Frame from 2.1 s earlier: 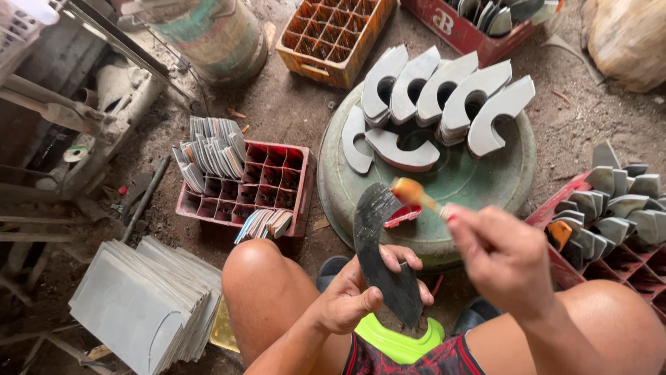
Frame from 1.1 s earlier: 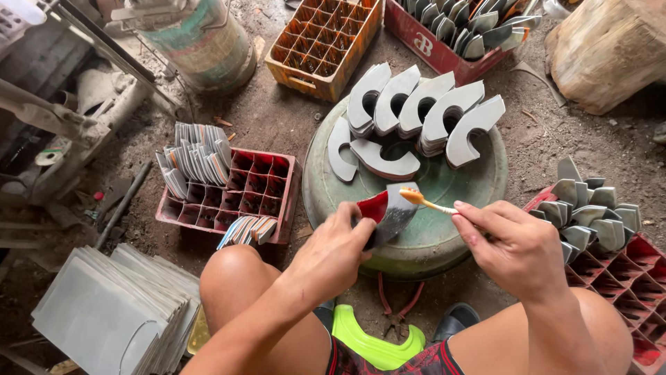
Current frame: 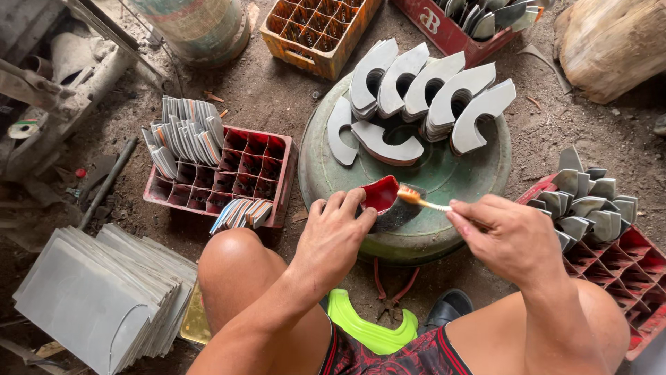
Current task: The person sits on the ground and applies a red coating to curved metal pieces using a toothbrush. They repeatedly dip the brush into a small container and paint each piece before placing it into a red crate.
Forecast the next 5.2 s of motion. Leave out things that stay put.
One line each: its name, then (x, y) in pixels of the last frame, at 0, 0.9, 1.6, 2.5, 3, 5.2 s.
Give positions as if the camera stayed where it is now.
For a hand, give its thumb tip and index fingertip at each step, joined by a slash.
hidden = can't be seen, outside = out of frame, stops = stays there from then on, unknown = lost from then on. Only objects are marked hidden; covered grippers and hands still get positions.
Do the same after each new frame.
toothbrush with orange bristles: (432, 205) (452, 204) (591, 210) outside outside hidden
dark curved metal piece: (395, 216) (393, 205) (486, 216) (651, 292) (600, 225) hidden
left hand: (350, 231)/(369, 211) (349, 229)/(369, 205) (455, 260)/(470, 219) (594, 308)/(597, 230) (601, 236)/(603, 204) (330, 167)/(310, 156)
right hand: (453, 218)/(455, 205) (472, 217)/(472, 201) (560, 254)/(508, 228) outside outside unknown

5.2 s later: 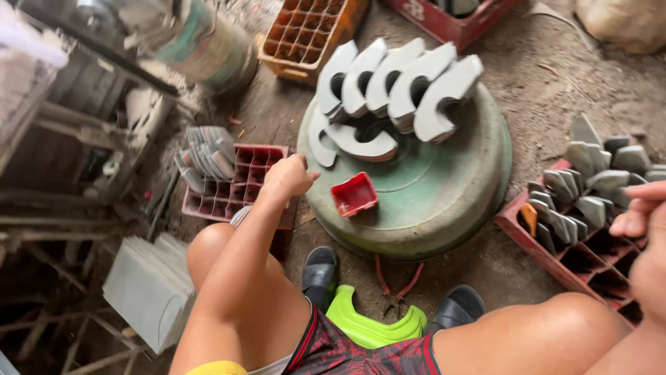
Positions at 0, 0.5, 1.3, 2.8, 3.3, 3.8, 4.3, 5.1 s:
toothbrush with orange bristles: hidden (447, 150) (363, 157) (392, 181) (359, 189) (369, 194) (359, 209) (345, 204)
light gray curved metal piece: (316, 141) (314, 134) (291, 201) (358, 215) (277, 222) (255, 221) (260, 218) (284, 224)
gray curved metal piece: hidden hidden (314, 198) (390, 185) stops
left hand: (324, 174)/(308, 165) (325, 147)/(301, 146) (295, 221)/(296, 221) (353, 241)/(353, 231) (294, 262)/(289, 247) (271, 245)/(268, 236) (275, 243)/(271, 233) (285, 253)/(294, 224)

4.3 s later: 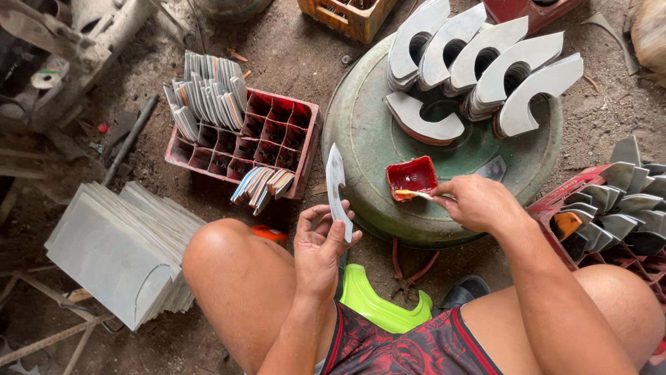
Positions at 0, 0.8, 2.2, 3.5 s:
toothbrush with orange bristles: (421, 195) (443, 192) (448, 209) (441, 207)
light gray curved metal piece: (335, 193) (382, 206) (389, 205) (403, 216)
left hand: (339, 223)/(330, 210) (368, 239)/(371, 205) (366, 256)/(371, 216) (375, 251)/(387, 210)
right hand: (439, 200)/(436, 193) (467, 219)/(459, 203) (482, 227)/(471, 207) (472, 234)/(460, 211)

